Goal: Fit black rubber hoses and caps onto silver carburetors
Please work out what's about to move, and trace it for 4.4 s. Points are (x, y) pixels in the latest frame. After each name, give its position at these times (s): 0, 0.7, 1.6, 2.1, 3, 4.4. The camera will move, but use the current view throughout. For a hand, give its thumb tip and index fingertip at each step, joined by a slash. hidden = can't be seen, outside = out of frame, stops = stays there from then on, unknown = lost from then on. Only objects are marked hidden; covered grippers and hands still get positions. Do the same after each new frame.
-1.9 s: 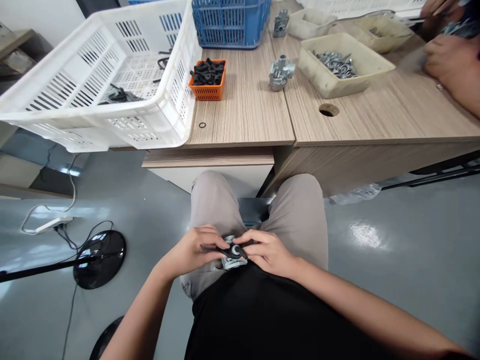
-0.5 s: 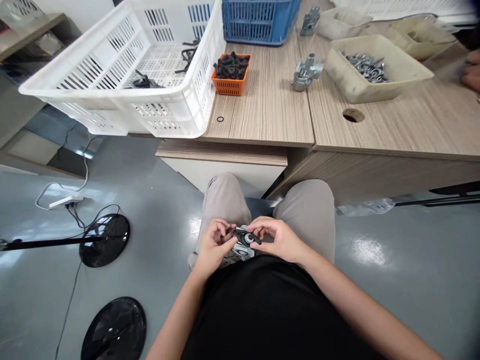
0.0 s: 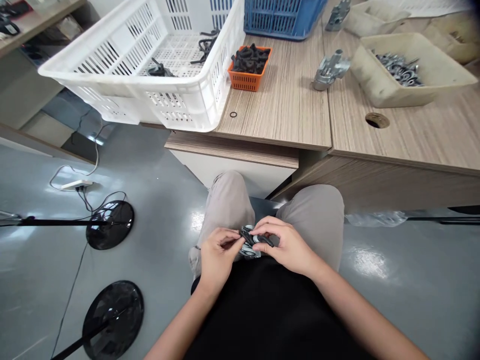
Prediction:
left hand: (244, 238)/(242, 238) (249, 245)/(251, 241) (251, 236)/(251, 239) (249, 234)/(249, 238) (245, 238)/(243, 241) (237, 243)/(232, 242)
right hand: (252, 248)/(250, 236) (260, 257)/(255, 240) (257, 256)/(258, 235) (261, 254)/(258, 237) (268, 248)/(258, 236) (248, 242)/(252, 238)

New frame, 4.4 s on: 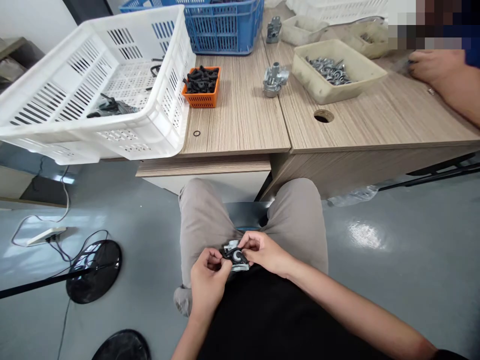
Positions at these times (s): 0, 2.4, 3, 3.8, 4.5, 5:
silver carburetor with black hoses: (235, 257) (282, 258) (282, 271) (284, 272) (289, 275) (285, 267)
right hand: (236, 257)/(240, 251) (293, 248)/(290, 253) (292, 264)/(295, 271) (290, 260)/(300, 277) (305, 256)/(307, 277) (297, 245)/(298, 263)

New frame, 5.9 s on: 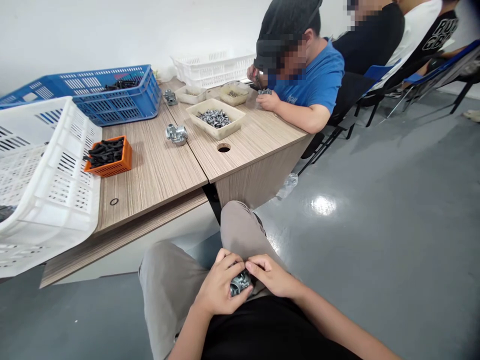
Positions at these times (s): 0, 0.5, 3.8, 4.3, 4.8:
silver carburetor with black hoses: (240, 283) (243, 298) outside outside outside
left hand: (251, 289)/(251, 274) (255, 303)/(251, 282) outside outside (145, 282)/(158, 252)
right hand: (245, 264)/(258, 276) (251, 276)/(263, 287) unknown

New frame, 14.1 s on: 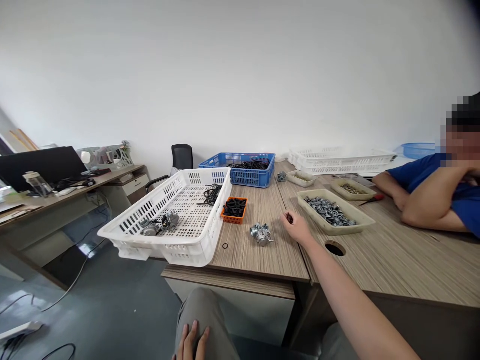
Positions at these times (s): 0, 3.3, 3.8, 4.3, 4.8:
right hand: (281, 215)/(286, 222) (273, 222)/(271, 221) (275, 224)/(275, 223) (276, 227)/(279, 228) (274, 226)/(284, 232)

